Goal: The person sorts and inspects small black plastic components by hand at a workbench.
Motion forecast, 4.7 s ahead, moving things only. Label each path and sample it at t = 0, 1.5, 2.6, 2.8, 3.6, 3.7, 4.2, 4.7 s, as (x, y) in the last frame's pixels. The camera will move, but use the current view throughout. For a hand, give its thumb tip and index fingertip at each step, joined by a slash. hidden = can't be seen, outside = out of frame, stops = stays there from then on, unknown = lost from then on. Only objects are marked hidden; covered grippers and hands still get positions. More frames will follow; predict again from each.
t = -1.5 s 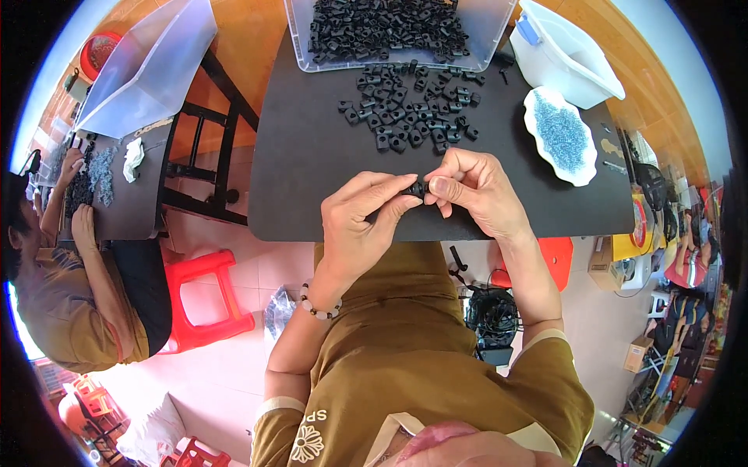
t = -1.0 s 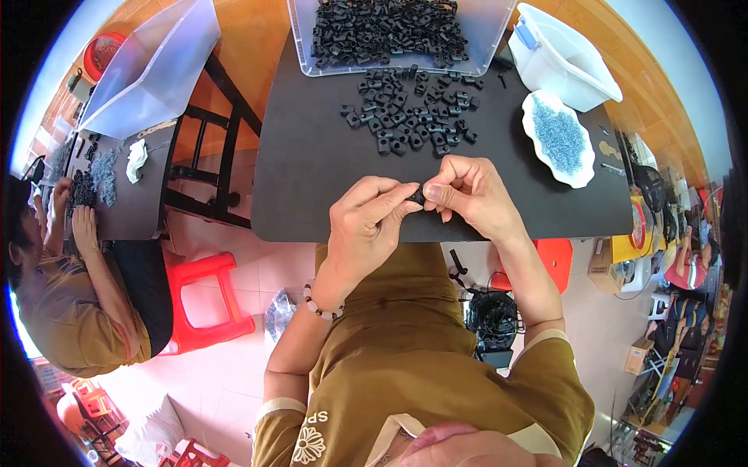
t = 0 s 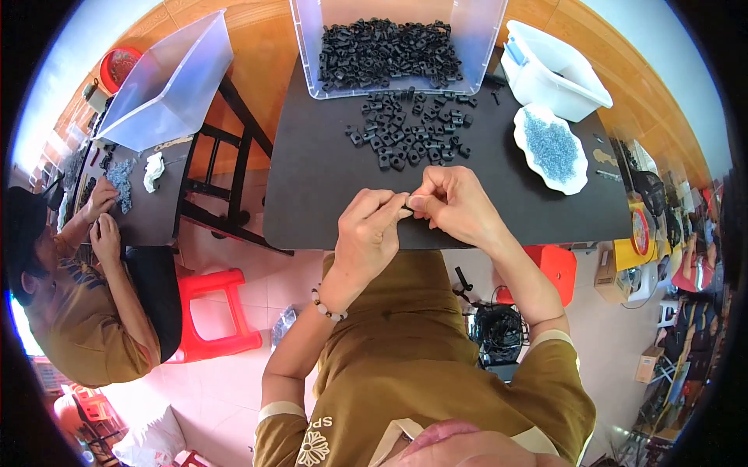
black plastic cord lock body: (406, 209) (400, 191) (409, 201) stops
black plastic cord lock plunger: (411, 210) (421, 189) (418, 199) stops
left hand: (396, 208)/(407, 194) (399, 197)/(396, 181) (407, 207)/(408, 188) (408, 210)/(411, 191) (407, 205)/(402, 186) (410, 206)/(406, 186) (414, 210)/(415, 191) (411, 206)/(410, 186)
right hand: (414, 199)/(427, 205) (426, 182)/(421, 179) (421, 191)/(424, 198) (418, 194)/(426, 204) (427, 176)/(414, 190) (428, 181)/(408, 195) (421, 188)/(397, 208) (418, 195)/(420, 200)

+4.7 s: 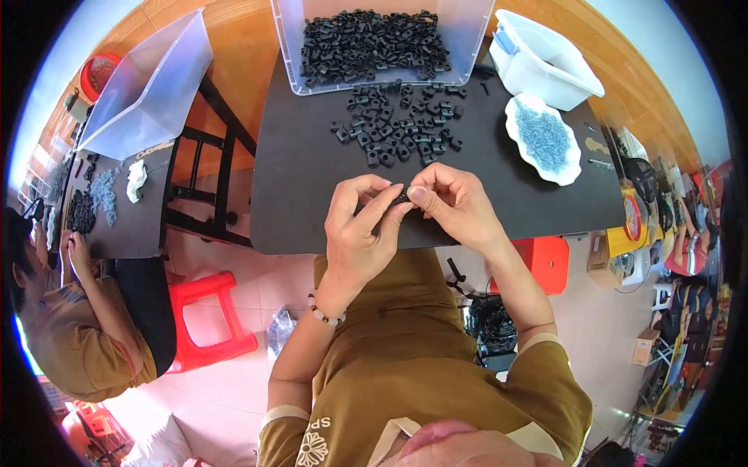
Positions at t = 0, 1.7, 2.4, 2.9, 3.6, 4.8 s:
black plastic cord lock body: hidden (401, 173) (395, 190) (393, 191) hidden (396, 190)
right hand: (410, 191)/(412, 197) (411, 167)/(412, 170) (528, 121)/(529, 118) (520, 99)/(521, 98) (518, 103)/(519, 101) (408, 183)/(406, 177)

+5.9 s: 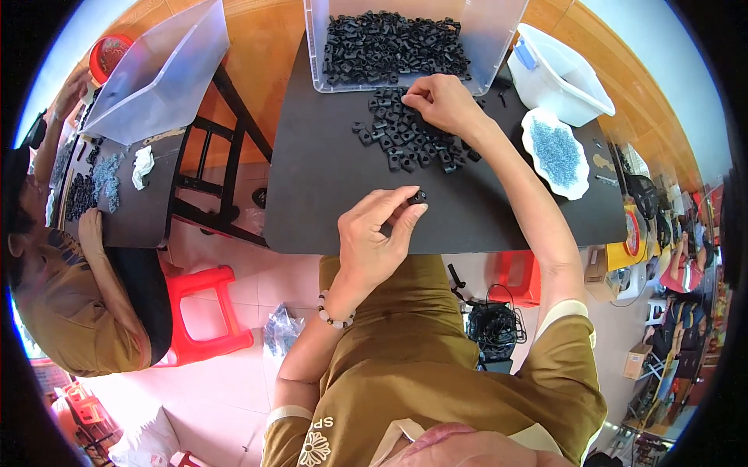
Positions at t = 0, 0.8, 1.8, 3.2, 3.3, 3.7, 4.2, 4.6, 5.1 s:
black plastic cord lock body: (417, 197) (419, 199) (425, 205) (420, 212) (418, 211) (418, 198) (439, 210) (442, 205) (465, 189)
black plastic cord lock plunger: (406, 102) (442, 149) (438, 201) (426, 212) (423, 212) (428, 195) (447, 208) (451, 204) (467, 188)
left hand: (420, 205)/(415, 187) (419, 209)/(415, 190) (420, 214)/(422, 196) (412, 214)/(422, 199) (412, 213)/(421, 198) (417, 206)/(417, 190) (434, 220)/(441, 196) (435, 215)/(445, 193) (432, 207)/(439, 186)
right hand: (407, 100)/(415, 100) (446, 146)/(442, 143) (444, 194)/(444, 199) (423, 205)/(435, 211) (420, 205)/(433, 211) (446, 182)/(432, 189) (464, 192)/(426, 208) (467, 189)/(425, 201) (468, 187)/(469, 190)

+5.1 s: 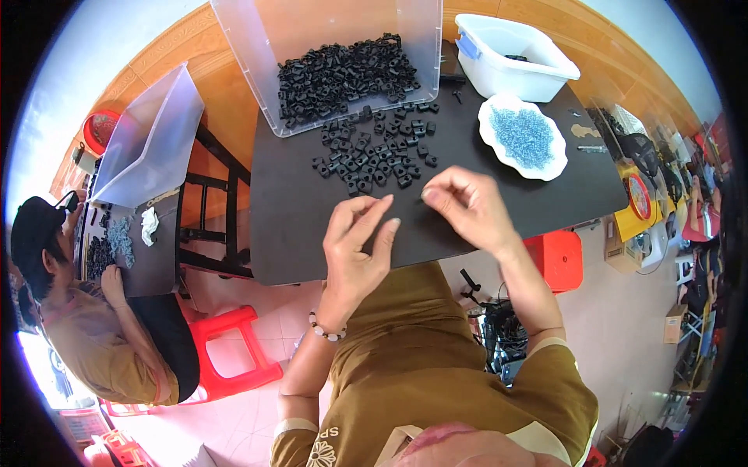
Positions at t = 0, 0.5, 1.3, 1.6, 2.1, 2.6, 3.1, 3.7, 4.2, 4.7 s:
black plastic cord lock body: hidden hidden (392, 129) (390, 129) (379, 151) (368, 210) (374, 215) stops
small metal spring: hidden hidden hidden hidden hidden hidden hidden (493, 99) (473, 113) (374, 203)
left hand: (393, 223)/(393, 201) (346, 203)/(322, 172) (372, 213)/(378, 198) (373, 213)/(378, 198) (372, 212)/(368, 189) (374, 212)/(364, 189) (383, 220)/(375, 199) stops
right hand: (426, 195)/(430, 197) (501, 32)/(501, 26) (401, 131)/(394, 121) (399, 128)/(395, 121) (390, 149)/(381, 145) (378, 213)/(380, 213) (494, 101)/(501, 106) (496, 92)/(497, 99) (479, 103)/(476, 111) (380, 192)/(371, 194)

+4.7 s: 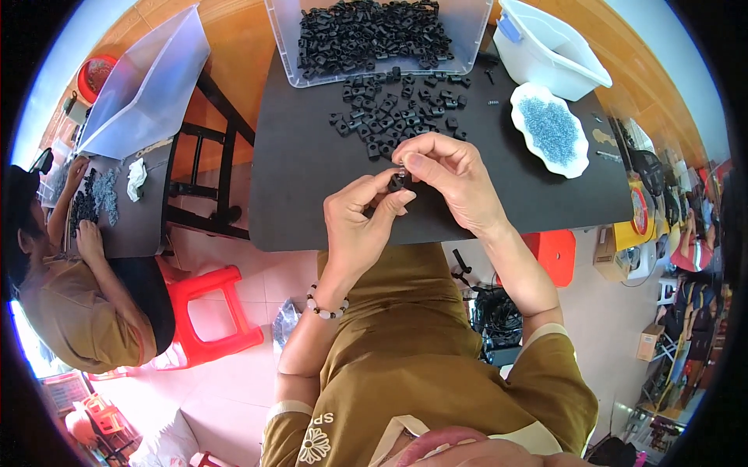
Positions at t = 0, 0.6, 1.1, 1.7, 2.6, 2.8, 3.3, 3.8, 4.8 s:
black plastic cord lock body: (396, 182) (397, 182) (389, 175) (394, 176) (400, 181) (400, 181) (401, 182) (406, 183) (413, 190)
black plastic cord lock plunger: hidden hidden hidden (395, 73) (445, 108) (445, 117) (418, 165) (419, 180) (420, 189)
left hand: (409, 192)/(403, 168) (408, 192)/(405, 172) (392, 181)/(393, 157) (398, 182)/(395, 158) (408, 191)/(402, 167) (407, 191)/(401, 167) (402, 191)/(399, 167) (406, 191)/(401, 168) (410, 197)/(408, 177)
right hand: (410, 160)/(399, 161) (406, 177)/(394, 172) (439, 114)/(439, 116) (397, 76)/(397, 67) (450, 104)/(451, 104) (452, 111)/(444, 110) (422, 159)/(416, 159) (422, 173)/(420, 176) (420, 184)/(430, 189)

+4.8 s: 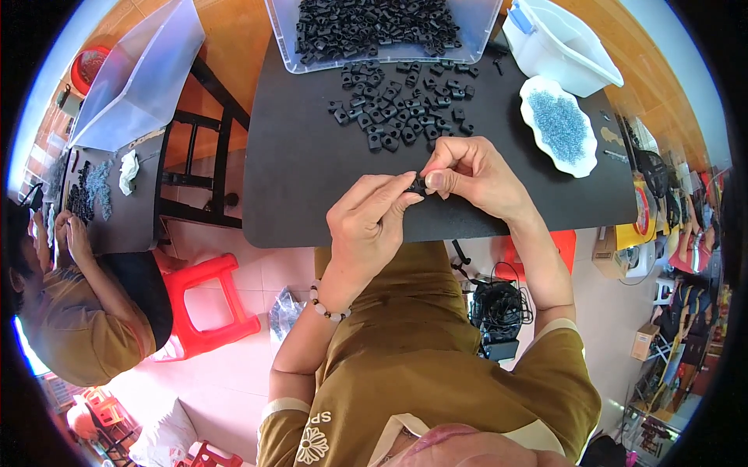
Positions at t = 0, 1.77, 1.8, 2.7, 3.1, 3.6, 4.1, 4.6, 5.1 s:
right hand: (424, 179)/(434, 185) (416, 170)/(423, 175) (418, 169)/(424, 173) (435, 171)/(430, 172) (429, 175)/(432, 179) (421, 183)/(437, 187) (428, 157)/(422, 166) (440, 165)/(413, 191) (436, 173)/(409, 195)

